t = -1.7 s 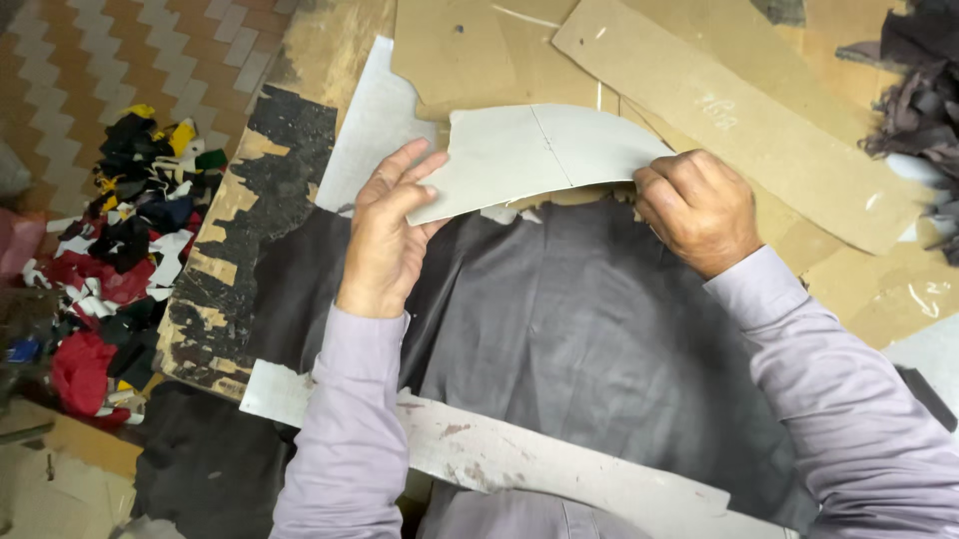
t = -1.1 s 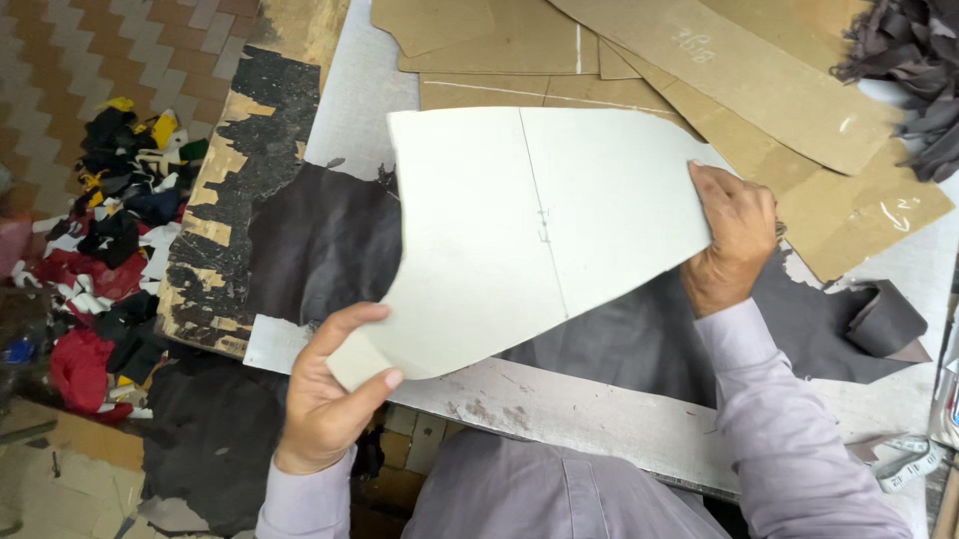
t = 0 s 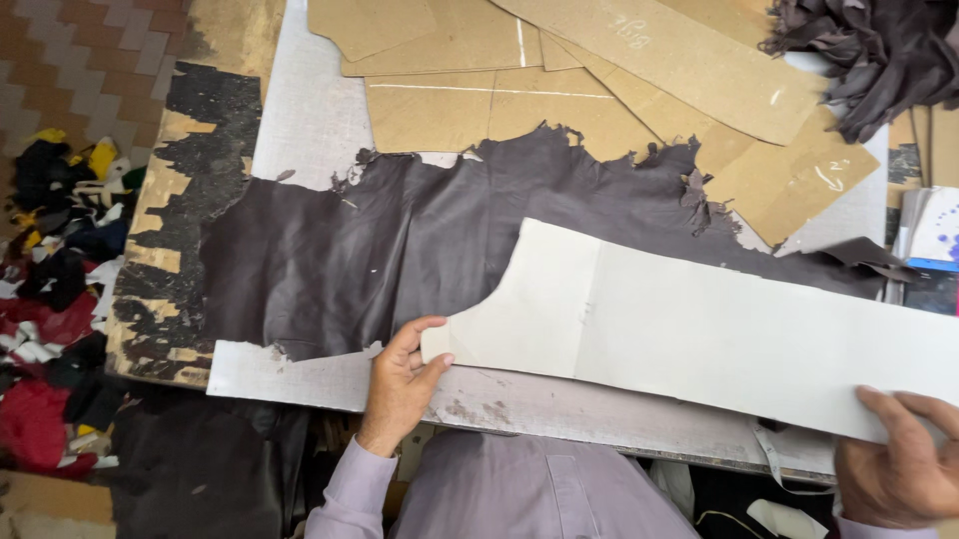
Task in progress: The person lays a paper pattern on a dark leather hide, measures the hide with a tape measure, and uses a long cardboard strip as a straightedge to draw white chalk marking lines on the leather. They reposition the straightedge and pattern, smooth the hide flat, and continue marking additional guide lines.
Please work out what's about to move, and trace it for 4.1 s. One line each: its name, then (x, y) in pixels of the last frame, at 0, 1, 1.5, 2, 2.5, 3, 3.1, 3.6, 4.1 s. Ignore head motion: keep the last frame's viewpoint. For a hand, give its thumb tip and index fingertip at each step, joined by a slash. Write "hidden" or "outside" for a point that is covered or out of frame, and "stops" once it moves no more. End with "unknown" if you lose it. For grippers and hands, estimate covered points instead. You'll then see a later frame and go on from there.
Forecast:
white paper pattern: (719, 337) (657, 370) (643, 342) (818, 386) (751, 249) (707, 154) (672, 131) (587, 49) (591, 55)
left hand: (445, 355)/(441, 319) (431, 446)/(438, 444) (414, 410)/(416, 400) (413, 398)/(392, 356) (407, 390)/(387, 354) (403, 374)/(385, 341) (405, 371)/(388, 339) (404, 367)/(389, 341) (350, 362)/(328, 343)
right hand: (849, 402)/(868, 389) (677, 414)/(691, 342) (672, 359)/(676, 317) (792, 308)/(782, 286) (825, 326)/(835, 287) (726, 191)/(753, 152) (694, 157)/(712, 124) (584, 70)/(572, 68) (687, 261)/(694, 253)

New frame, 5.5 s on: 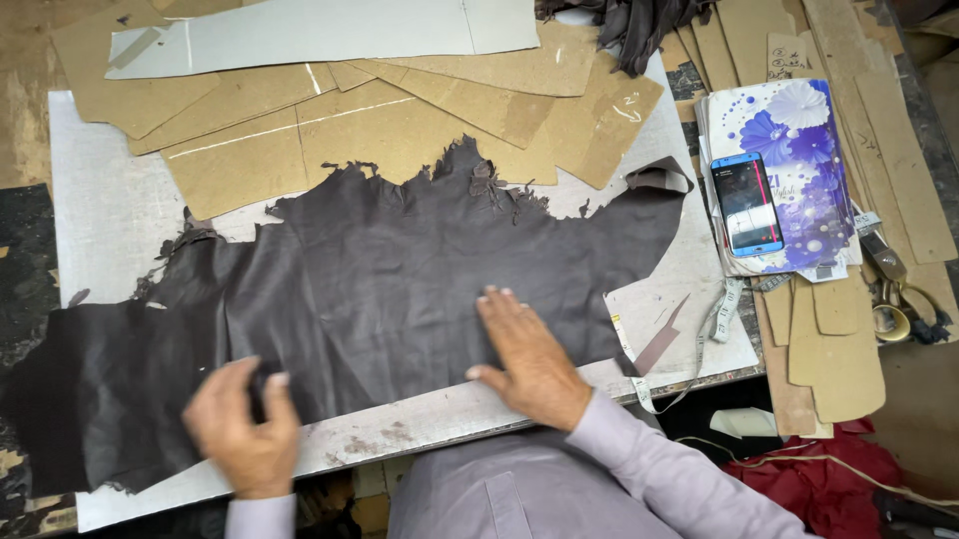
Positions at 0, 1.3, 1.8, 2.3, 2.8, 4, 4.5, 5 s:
purple floral notebook: (782, 172) (782, 172) (769, 171) (774, 171) (765, 174) (765, 103) stops
blue smartphone: (746, 204) (746, 204) (739, 200) (740, 200) (714, 195) (702, 126) stops
white tape measure: (724, 314) (724, 314) (724, 314) (724, 314) (724, 314) (779, 269) (622, 299) (596, 304)
right hand: (475, 373)/(486, 300) (499, 268)/(533, 199) (817, 239)/(877, 224) (835, 228)/(878, 228) (849, 233)/(844, 228) (785, 258)/(789, 255) (609, 299)/(601, 282) (626, 301)/(600, 272)

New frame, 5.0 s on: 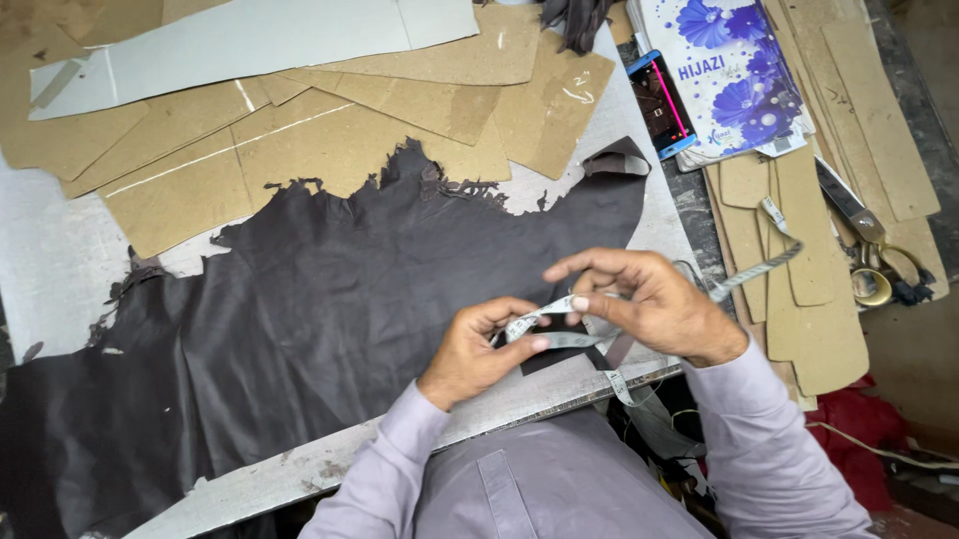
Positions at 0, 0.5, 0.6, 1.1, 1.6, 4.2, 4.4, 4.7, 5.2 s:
white tape measure: (554, 310) (523, 299) (522, 291) (502, 333) (511, 397) (617, 307) stops
long cardboard straightedge strip: (737, 292) (737, 292) (737, 292) (737, 292) (737, 292) (737, 292) (737, 292) (737, 292) (778, 275)
rounded cardboard pattern piece: (814, 292) (814, 292) (814, 292) (814, 292) (814, 292) (814, 292) (844, 228) (851, 233) (849, 242)
left hand: (543, 341)/(542, 315) (354, 325)/(349, 318) (363, 336)/(354, 319) (412, 372)/(414, 337) (331, 464)/(358, 459) unknown
right hand: (578, 309)/(550, 280) (711, 264)/(701, 253) (714, 230)/(723, 224) (624, 364)/(626, 345) (639, 360)/(638, 332) (843, 161)/(902, 127) (765, 212)/(842, 161) (800, 205)/(845, 153) (738, 283)/(798, 196)

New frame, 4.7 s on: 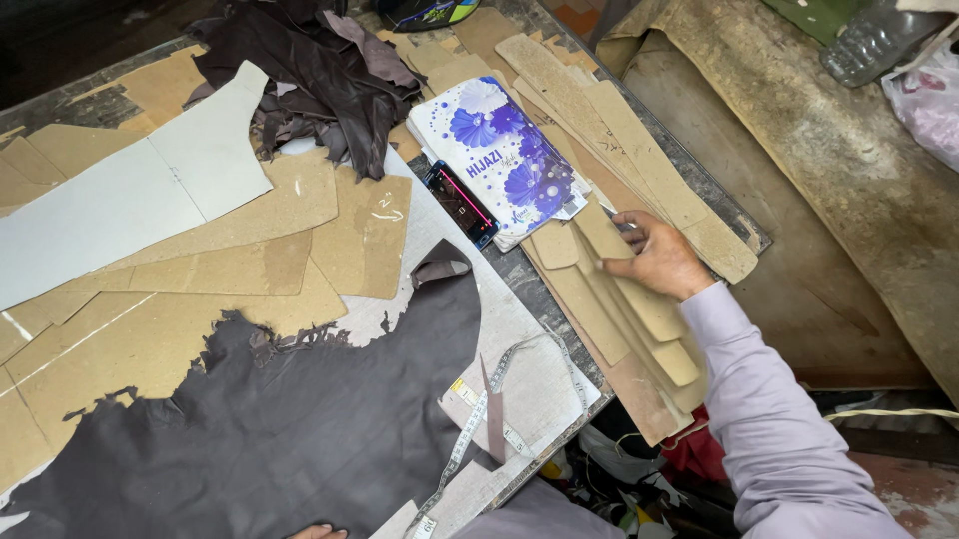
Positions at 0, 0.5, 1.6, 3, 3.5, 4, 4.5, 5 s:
white tape measure: (472, 427) (472, 427) (472, 427) outside outside outside outside outside
long cardboard straightedge strip: (592, 329) (605, 331) (587, 335) (482, 496) (463, 512) (488, 474) (463, 489) (448, 496)
rounded cardboard pattern piece: (637, 284) (649, 282) (652, 302) stops
left hand: (370, 520)/(362, 508) (360, 524)/(345, 513) outside/(338, 537) outside outside unknown
right hand: (598, 266)/(614, 213) (582, 343)/(597, 255) (624, 434)/(621, 400) outside outside outside outside outside

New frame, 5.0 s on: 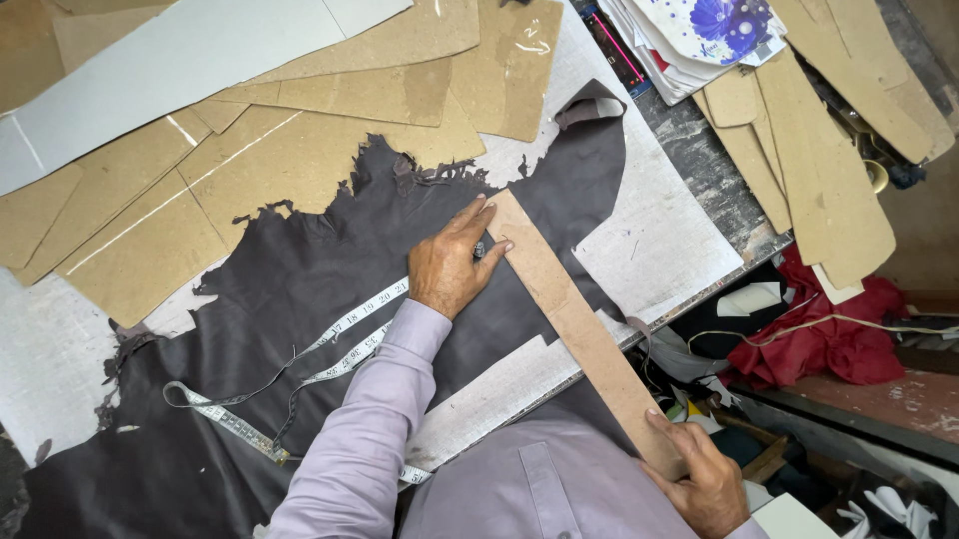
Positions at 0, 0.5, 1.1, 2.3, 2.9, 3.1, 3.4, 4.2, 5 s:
long cardboard straightedge strip: (584, 332) (583, 332) (584, 332) (587, 333) (602, 357) (597, 353) (592, 347) (588, 340) (579, 333)
white chalk piece: hidden hidden hidden hidden hidden hidden (628, 121) (630, 113) (476, 205)
right hand: (639, 466)/(653, 408) (634, 465)/(650, 412) (634, 463)/(655, 412) (638, 463)/(655, 413) (664, 210)/(655, 190) (623, 150)/(617, 104) (604, 155)/(603, 115) (619, 121)/(617, 103) (486, 202)/(473, 199)

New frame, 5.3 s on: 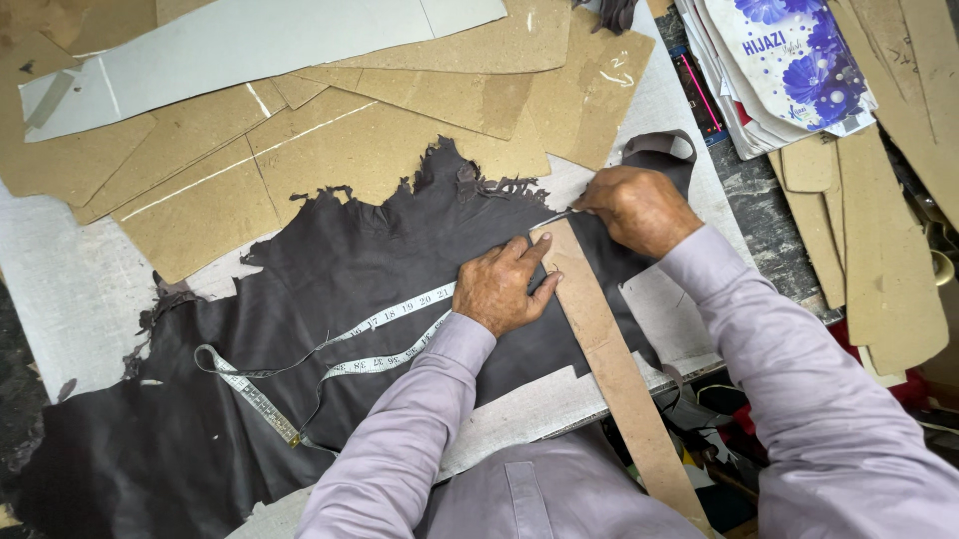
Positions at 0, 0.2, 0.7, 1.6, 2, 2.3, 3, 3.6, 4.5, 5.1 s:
white tape measure: (337, 350) (334, 353) (336, 354) (337, 355) (309, 385) (299, 420) (286, 441) (296, 455) (295, 458) (310, 464)
long cardboard straightedge strip: (617, 374) (614, 370) (619, 381) (617, 376) (642, 408) (614, 400) (590, 378) (612, 361) (634, 347) (638, 344)
white chalk piece: (574, 210) (588, 223) (576, 224) (689, 451) (743, 417) (686, 360) (654, 305) (685, 281) (709, 269) (703, 268)
left hand: (561, 275)/(548, 235) (562, 277)/(548, 236) (567, 286)/(546, 238) (565, 287)/(544, 243) (490, 339)/(479, 292) (434, 445)/(415, 387) (435, 475)/(407, 428) (469, 459)/(436, 417) (482, 438)/(453, 400) (483, 436)/(452, 403)
right hand: (590, 207)/(576, 203) (585, 229)/(585, 206) (570, 227)/(571, 210) (689, 451)/(692, 442) (743, 421)/(745, 413) (682, 363)/(683, 355) (657, 304)/(653, 302) (689, 276)/(684, 278) (715, 265)/(708, 263) (703, 263)/(703, 271)

